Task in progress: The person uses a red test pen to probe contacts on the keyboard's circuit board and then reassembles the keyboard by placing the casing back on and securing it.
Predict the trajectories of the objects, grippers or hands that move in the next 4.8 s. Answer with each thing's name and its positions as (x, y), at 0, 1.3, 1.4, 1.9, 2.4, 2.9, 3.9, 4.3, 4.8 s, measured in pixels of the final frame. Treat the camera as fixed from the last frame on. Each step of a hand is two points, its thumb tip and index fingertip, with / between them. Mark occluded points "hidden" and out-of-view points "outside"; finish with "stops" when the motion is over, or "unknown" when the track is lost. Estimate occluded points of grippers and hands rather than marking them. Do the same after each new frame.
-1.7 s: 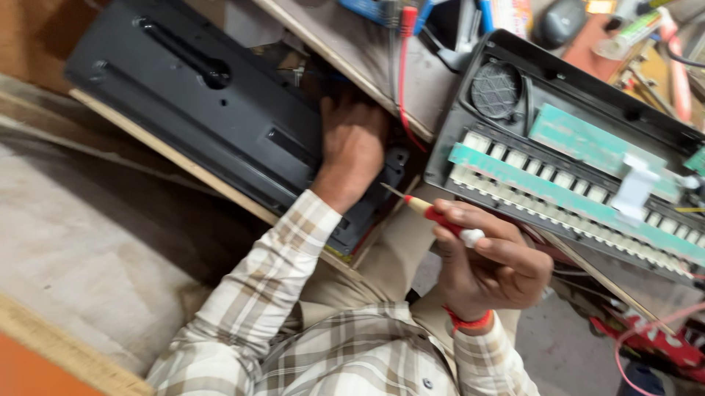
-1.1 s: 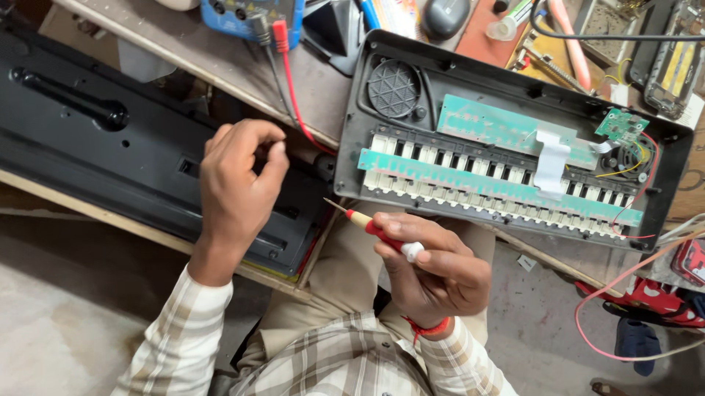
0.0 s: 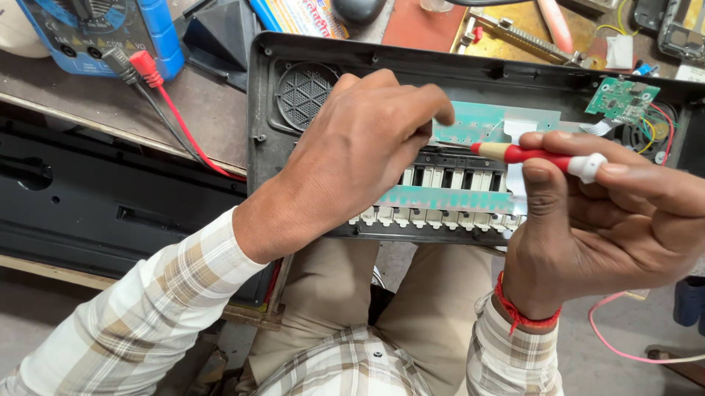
red test pen screwdriver with white cap: (515, 154) (503, 150) (504, 150) (499, 146) (502, 147) (488, 143) (468, 152) (474, 138) (460, 143)
left hand: (427, 132)/(442, 122) (429, 130)/(457, 72) (427, 130)/(457, 72) (429, 126)/(459, 76) (430, 125)/(459, 76) (426, 126)/(458, 77) (428, 142)/(455, 76) (420, 140)/(454, 78) (415, 135)/(448, 75)
right hand: (537, 152)/(607, 176) (518, 149)/(589, 170) (517, 144)/(590, 168) (508, 142)/(582, 163) (514, 137)/(591, 161) (485, 142)/(559, 151) (435, 150)/(486, 160) (454, 143)/(490, 147) (452, 149)/(480, 147)

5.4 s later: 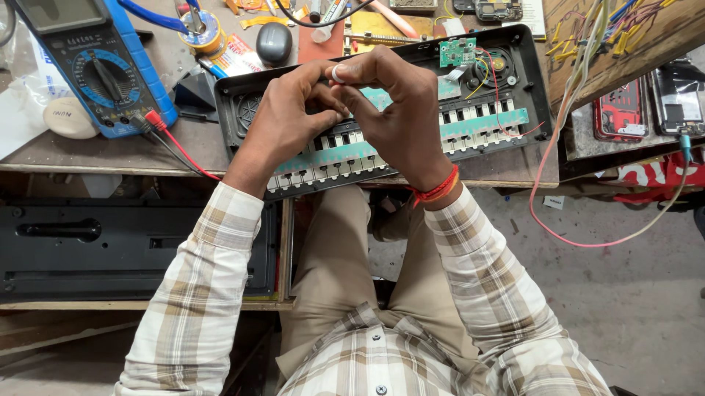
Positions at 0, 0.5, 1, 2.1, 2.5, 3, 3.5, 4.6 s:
right hand: (334, 85)/(346, 74) (334, 77)/(359, 66) (319, 74)/(349, 69) (325, 80)/(348, 75) (335, 79)/(351, 73) (339, 93)/(356, 81) (321, 80)/(348, 65) (321, 88)/(345, 76)

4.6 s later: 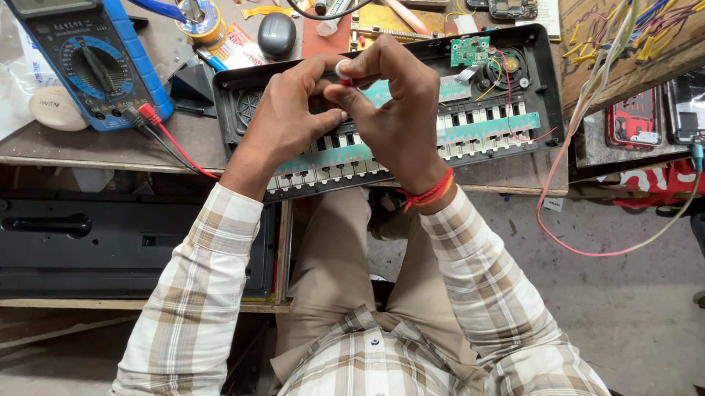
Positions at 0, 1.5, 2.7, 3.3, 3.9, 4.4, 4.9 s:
red test pen screwdriver with white cap: (345, 80) (356, 71) (366, 71) (356, 72) (311, 205) (290, 246) (298, 258)
left hand: (344, 115)/(346, 67) (343, 114)/(348, 65) (343, 106)/(349, 48) unknown
right hand: (327, 86)/(354, 74) (341, 77)/(367, 58) (347, 64)/(387, 66) (374, 59)/(412, 26) (319, 207)/(353, 194) (301, 252)/(324, 239) (307, 261)/(330, 249)

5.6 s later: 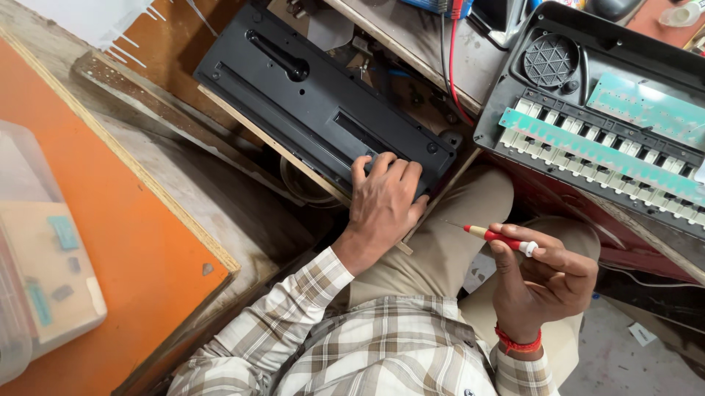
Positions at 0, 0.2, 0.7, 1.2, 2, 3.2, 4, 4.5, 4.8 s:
red test pen screwdriver with white cap: (491, 236) (494, 240) (503, 245) (501, 222) (533, 253) outside outside outside outside
left hand: (425, 198)/(416, 177) (425, 195)/(420, 176) (423, 194)/(419, 154) (422, 195)/(417, 151) (413, 201)/(407, 163) stops
right hand: (500, 241)/(545, 248) (503, 244)/(546, 252) (511, 250)/(553, 256) (488, 218)/(493, 200) (500, 236)/(510, 219) outside outside outside outside

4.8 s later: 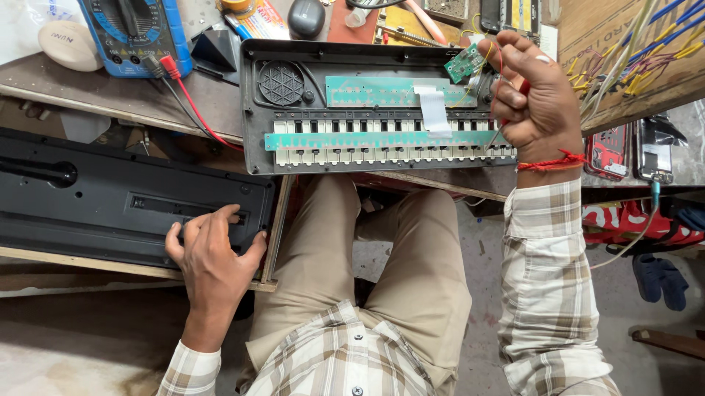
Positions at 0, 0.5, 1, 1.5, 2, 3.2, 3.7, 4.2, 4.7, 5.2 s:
red test pen screwdriver with white cap: (524, 86) (508, 103) (503, 103) (538, 88) (528, 104) (509, 69) (504, 80) (498, 75) (502, 73) (556, 104)
right hand: (513, 49)/(512, 38) (469, 108)/(472, 88) (482, 105)/(474, 101) (500, 92)/(494, 92) (485, 101)/(485, 74) (480, 77)/(489, 51) (471, 84)/(492, 64) (472, 77)/(492, 36) (470, 79)/(483, 43) (522, 79)/(525, 68)

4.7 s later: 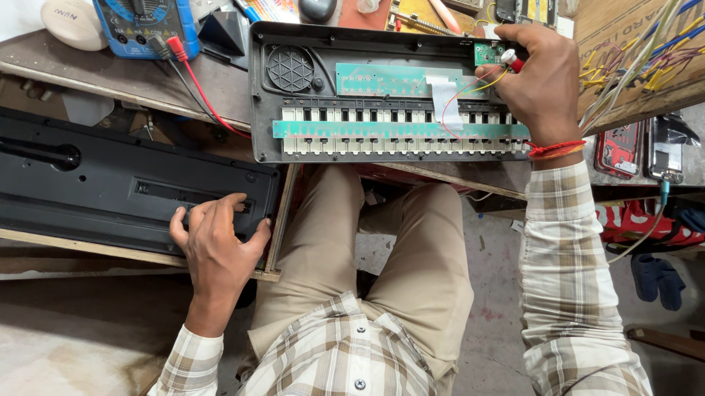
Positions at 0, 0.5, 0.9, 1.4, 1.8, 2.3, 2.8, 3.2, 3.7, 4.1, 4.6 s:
red test pen screwdriver with white cap: (517, 65) (573, 98) (334, 233) (230, 195) (224, 185) (238, 191) (275, 219) (331, 235) (533, 247) (522, 250) (549, 228)
black plastic keyboard back cover: (118, 194) (118, 194) (118, 194) (115, 194) (112, 194) (98, 190) (117, 220) (128, 231) (236, 195) (315, 165) (370, 176)
left hand: (264, 222)/(241, 201) (264, 224)/(241, 202) (246, 228)/(236, 228) (171, 252)/(168, 269) (139, 258)/(140, 268) (106, 261)/(89, 245) (134, 260)/(134, 236) (185, 285)/(183, 272) (280, 259)/(272, 238) (340, 232)/(336, 207) (375, 229)/(367, 201)
right hand: (482, 71)/(498, 33) (539, 71)/(542, 60) (314, 232)/(308, 215) (219, 233)/(219, 161) (221, 229)/(224, 162) (218, 235)/(222, 157) (255, 266)/(252, 182) (308, 273)/(301, 172) (479, 224)/(504, 187) (484, 236)/(509, 196) (510, 215)/(541, 175)

